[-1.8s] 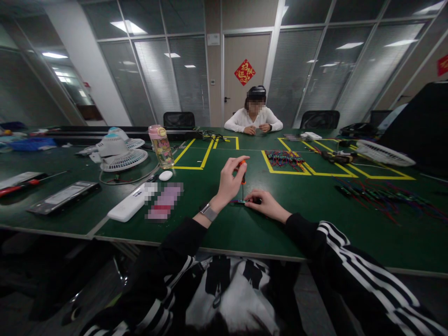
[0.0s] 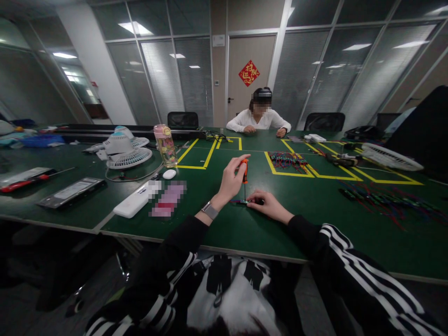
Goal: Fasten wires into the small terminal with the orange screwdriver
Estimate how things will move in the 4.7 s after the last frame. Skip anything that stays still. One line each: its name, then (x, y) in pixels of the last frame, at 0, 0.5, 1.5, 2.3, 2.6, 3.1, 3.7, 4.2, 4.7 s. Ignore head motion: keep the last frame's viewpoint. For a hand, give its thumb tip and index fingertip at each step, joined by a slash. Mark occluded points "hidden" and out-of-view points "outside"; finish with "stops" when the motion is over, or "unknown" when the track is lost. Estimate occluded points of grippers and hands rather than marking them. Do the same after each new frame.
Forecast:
left hand: (246, 164)/(251, 157) (246, 164)/(252, 157) (252, 168)/(254, 159) (259, 178)/(256, 166) (254, 175)/(260, 164) (253, 167)/(253, 161) (250, 168)/(257, 161) (248, 166)/(256, 157) (246, 162)/(253, 158)

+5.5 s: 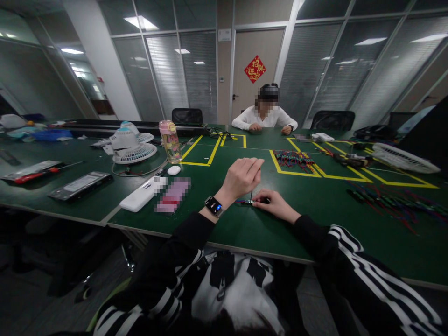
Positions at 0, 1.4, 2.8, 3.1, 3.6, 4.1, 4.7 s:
left hand: (260, 171)/(263, 162) (265, 175)/(266, 165) (254, 164)/(260, 154) (261, 168)/(262, 160) (259, 167)/(259, 160) (259, 167)/(258, 161) (254, 162)/(259, 157)

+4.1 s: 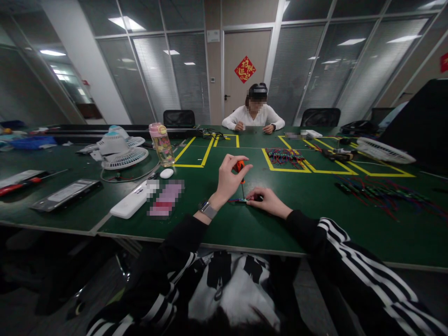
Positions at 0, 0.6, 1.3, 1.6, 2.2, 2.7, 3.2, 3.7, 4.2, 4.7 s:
left hand: (250, 166)/(249, 160) (245, 161)/(250, 156) (242, 160)/(247, 155) (242, 161)/(247, 157) (239, 161)/(245, 153) stops

